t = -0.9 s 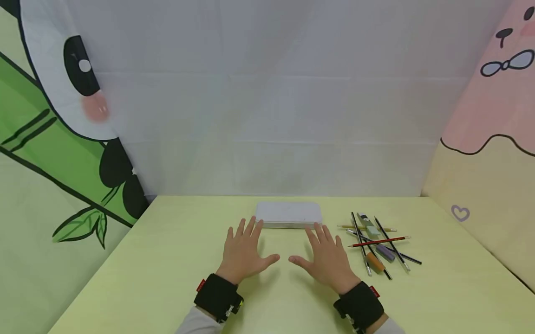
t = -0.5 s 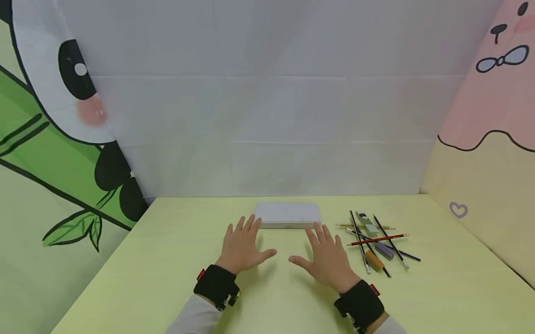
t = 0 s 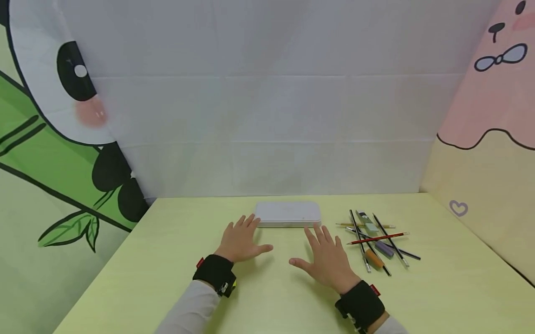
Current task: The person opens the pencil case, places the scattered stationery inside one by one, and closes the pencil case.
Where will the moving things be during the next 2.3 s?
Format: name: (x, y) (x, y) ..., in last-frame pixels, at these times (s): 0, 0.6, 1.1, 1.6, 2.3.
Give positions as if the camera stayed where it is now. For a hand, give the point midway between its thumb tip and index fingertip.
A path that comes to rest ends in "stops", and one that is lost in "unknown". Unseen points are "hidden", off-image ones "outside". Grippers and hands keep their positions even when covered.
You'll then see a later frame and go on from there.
left hand: (258, 231) (259, 218) (267, 212) (267, 212) (271, 215)

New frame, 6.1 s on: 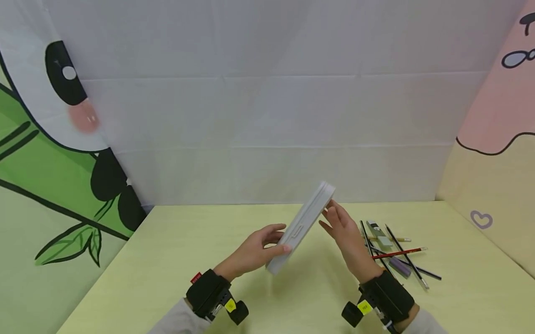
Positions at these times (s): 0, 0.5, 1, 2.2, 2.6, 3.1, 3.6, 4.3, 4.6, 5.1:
white plastic pencil case: (302, 227) (306, 227) (308, 230) (312, 237) (313, 238) stops
left hand: (279, 235) (285, 236) (288, 240) (292, 252) (293, 253) (293, 254) (292, 254) (291, 253) (289, 252) (284, 251)
right hand: (318, 202) (323, 191) (318, 193) (320, 198) stops

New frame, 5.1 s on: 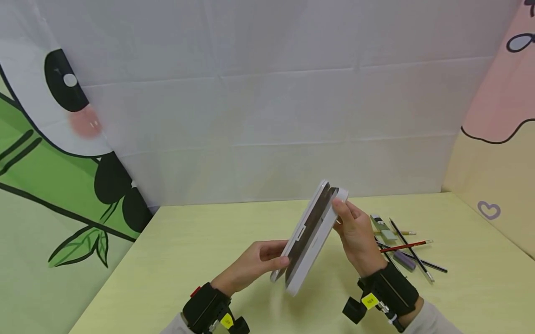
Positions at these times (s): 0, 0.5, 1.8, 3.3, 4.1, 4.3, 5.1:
white plastic pencil case: (311, 238) (310, 237) (303, 241) (297, 242) (295, 245) stops
left hand: (286, 249) (283, 249) (271, 254) (256, 237) stops
right hand: (321, 199) (320, 198) (322, 202) (328, 201) (328, 200) (330, 202) (333, 201)

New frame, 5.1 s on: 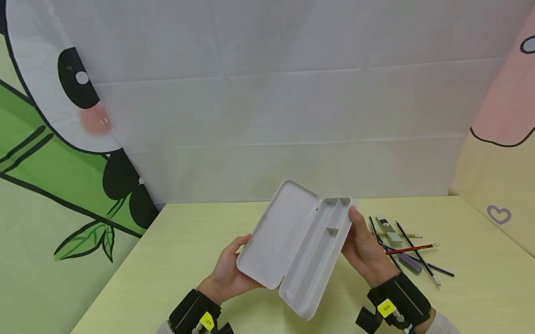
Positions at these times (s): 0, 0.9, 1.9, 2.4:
white plastic pencil case: (298, 247) (298, 250) (302, 231) (304, 234)
right hand: (337, 200) (336, 204) (341, 204) (346, 210)

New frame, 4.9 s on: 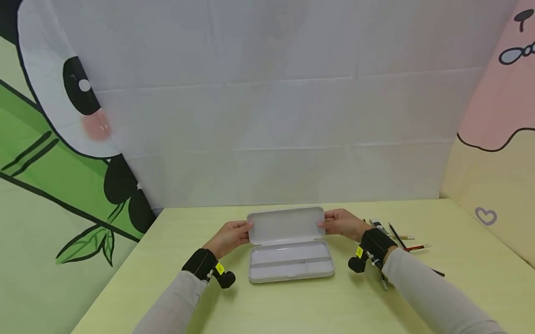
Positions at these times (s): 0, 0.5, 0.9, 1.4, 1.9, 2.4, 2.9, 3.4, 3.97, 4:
red pencil: (408, 249) (408, 249) (408, 249) (408, 249) (408, 249) (408, 249) (408, 249) (408, 249) (389, 248) (389, 248)
right hand: (309, 222) (308, 226) (309, 229) (312, 231) (331, 227) (349, 222) (366, 226) (375, 243) (374, 251) (374, 251)

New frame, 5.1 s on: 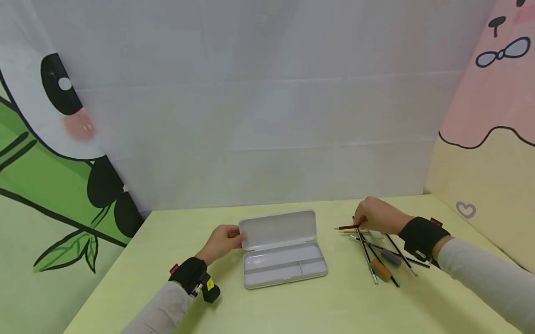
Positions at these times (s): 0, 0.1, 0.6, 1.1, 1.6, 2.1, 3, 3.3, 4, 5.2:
red pencil: (360, 225) (357, 226) (336, 229) (317, 230) (300, 234) (284, 240) (277, 257) (278, 261) (278, 262) hidden
right hand: (349, 229) (346, 228) (326, 231) (307, 232) (290, 236) (274, 242) (266, 258) (267, 260) (266, 262) (283, 253)

